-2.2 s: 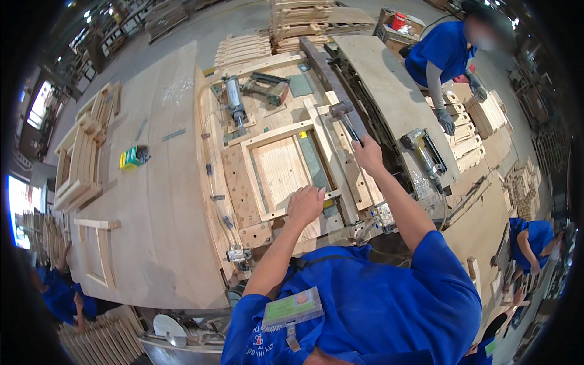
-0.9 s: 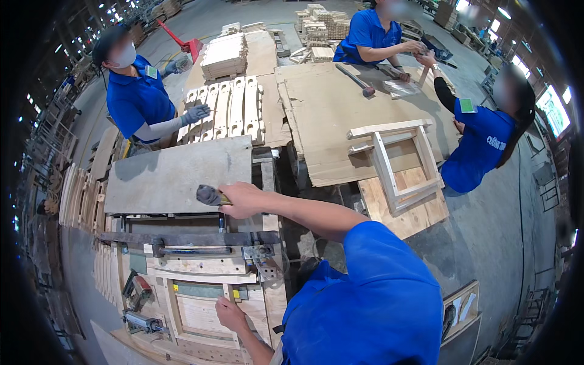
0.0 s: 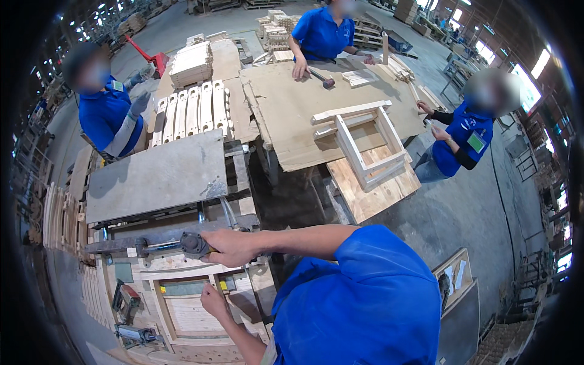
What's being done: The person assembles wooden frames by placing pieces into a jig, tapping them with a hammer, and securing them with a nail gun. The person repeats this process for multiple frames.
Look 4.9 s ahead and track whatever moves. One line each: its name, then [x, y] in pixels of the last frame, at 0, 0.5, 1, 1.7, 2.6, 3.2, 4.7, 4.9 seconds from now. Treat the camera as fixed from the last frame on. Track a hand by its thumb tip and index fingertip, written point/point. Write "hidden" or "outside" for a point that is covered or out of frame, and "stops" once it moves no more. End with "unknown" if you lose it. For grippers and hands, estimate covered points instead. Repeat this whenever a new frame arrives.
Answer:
grey pneumatic nail gun with air hose: [196, 245] [193, 258] [212, 256] [212, 266] [154, 270] [145, 272] [164, 338] [162, 339]
left hand: [205, 280]/[213, 288] [206, 280]/[214, 287] [237, 266]/[246, 265] [239, 258]/[249, 260] [181, 266]/[191, 266] [169, 268]/[177, 267] [167, 311]/[167, 305] [167, 311]/[168, 306]
right hand: [206, 259]/[204, 246] [203, 274]/[200, 263] [216, 258]/[216, 250] [219, 270]/[216, 257] [159, 272]/[159, 263] [150, 275]/[149, 265] [168, 327]/[155, 329] [166, 328]/[160, 329]

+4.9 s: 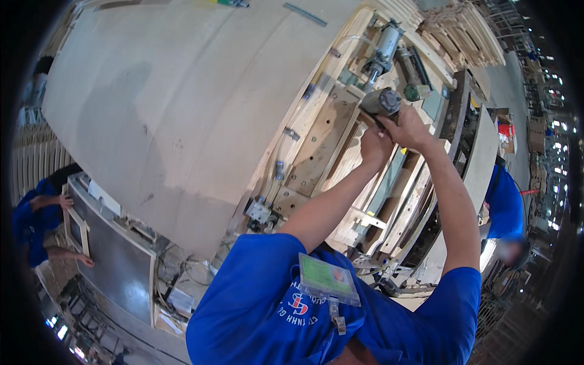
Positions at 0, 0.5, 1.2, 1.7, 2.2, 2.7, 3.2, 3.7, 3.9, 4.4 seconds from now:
grey pneumatic nail gun with air hose: [381, 104] [364, 169] [341, 189] [336, 180] [339, 178] [444, 245] [442, 256] [430, 259] stops
rectangular wooden frame: [367, 173] [367, 173] [367, 173] [367, 173] [367, 173] [367, 173] [367, 173] [371, 162] stops
left hand: [387, 129]/[386, 131] [368, 188]/[373, 189] [362, 207]/[361, 207] [355, 194]/[359, 193] [358, 191]/[361, 201] [281, 205]/[282, 195] [348, 217]/[351, 202] [346, 208]/[348, 192] stops
right hand: [383, 119]/[385, 106] [365, 186]/[363, 167] [347, 204]/[343, 186] [338, 199]/[338, 174] [343, 198]/[344, 168] [436, 254]/[442, 243] [439, 257]/[455, 250] [393, 281]/[399, 274] [383, 287]/[388, 281] [380, 282]/[382, 281]

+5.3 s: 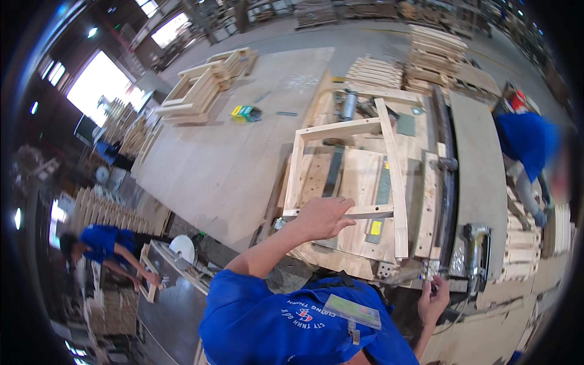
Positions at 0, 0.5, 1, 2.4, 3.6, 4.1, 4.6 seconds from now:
rectangular wooden frame: [345, 172] [222, 188] hidden hidden [195, 157] stops
rectangular wooden frame: outside outside outside outside [369, 188] stops
left hand: [351, 223]/[347, 207] [236, 189]/[224, 183] [292, 156]/[282, 146] [408, 217]/[412, 215] [360, 224]/[360, 217] [353, 226]/[354, 219] [321, 226]/[323, 218]
right hand: [429, 283]/[436, 278] [427, 291]/[443, 280] [394, 310]/[406, 307] unknown

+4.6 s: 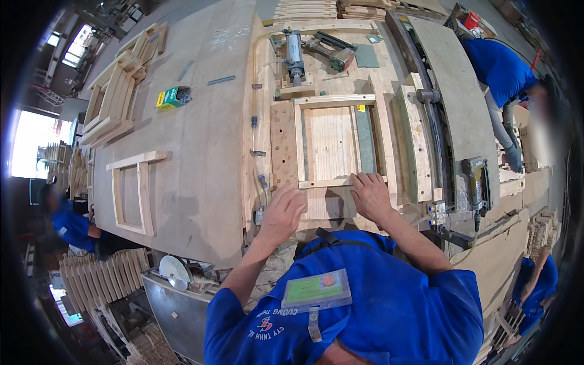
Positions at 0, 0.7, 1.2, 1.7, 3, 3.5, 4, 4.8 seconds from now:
mallet with dark handle: [434, 119] [434, 119] [434, 119] [419, 108] [319, 94] [419, 195] [421, 109] [409, 113]
left hand: [308, 205]/[306, 196] [348, 167]/[346, 166] [352, 165]/[347, 165] [354, 162]/[349, 163] [356, 164]/[352, 165] [357, 165]/[351, 167] stops
right hand: [354, 192]/[353, 177] [437, 180]/[441, 172] [427, 181]/[434, 173] [410, 125]/[411, 129] [335, 119]/[343, 135] [405, 229]/[403, 233] [425, 133]/[430, 137] [470, 178]/[485, 159]

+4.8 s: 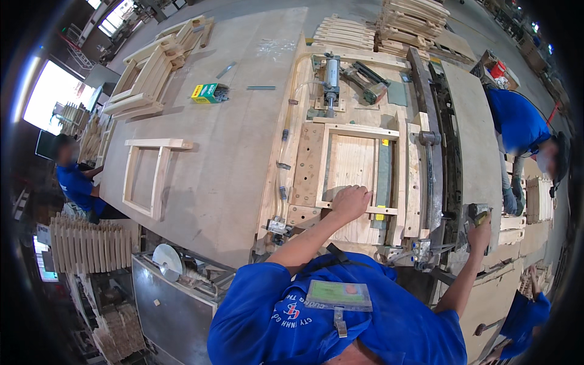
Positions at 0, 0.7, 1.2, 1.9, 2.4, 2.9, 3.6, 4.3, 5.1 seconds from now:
grey pneumatic nail gun with air hose: [478, 220] [425, 230] [409, 225] [420, 196] [416, 136] [415, 133] [338, 116] [337, 120] [339, 196]
left hand: [370, 193]/[363, 195] [401, 241]/[395, 248] [398, 236]/[392, 245] [407, 217]/[402, 221] [408, 164]/[407, 164] [407, 160]/[408, 161] [363, 134]/[364, 135] [362, 137]/[364, 137] [364, 211]/[371, 210]
right hand: [474, 223]/[490, 207] [420, 230]/[422, 232] [401, 225]/[414, 218] [412, 196]/[414, 194] [408, 136]/[414, 137] [406, 135]/[409, 138] [340, 131]/[338, 113] [340, 134]/[336, 117] [339, 208]/[336, 193]

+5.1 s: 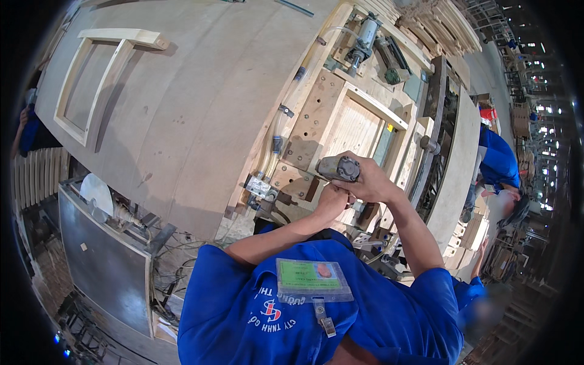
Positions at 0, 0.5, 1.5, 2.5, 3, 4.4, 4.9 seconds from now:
grey pneumatic nail gun with air hose: [339, 169] [336, 170] [432, 238] [429, 239] [429, 239] hidden hidden
rectangular wooden frame: [360, 141] [360, 141] [360, 141] [354, 142] [397, 154] [51, 121] [51, 121]
left hand: [349, 188]/[356, 189] [347, 188]/[354, 186] [316, 188]/[313, 177] [344, 190]/[345, 178] [381, 214]/[380, 196] [222, 125]/[209, 112] [245, 128]/[235, 119]
right hand: [337, 184]/[337, 164] [333, 184]/[332, 164] [432, 238]/[447, 229] [389, 254]/[390, 247] [419, 245]/[417, 240] [332, 201]/[327, 191] [330, 208]/[324, 196]

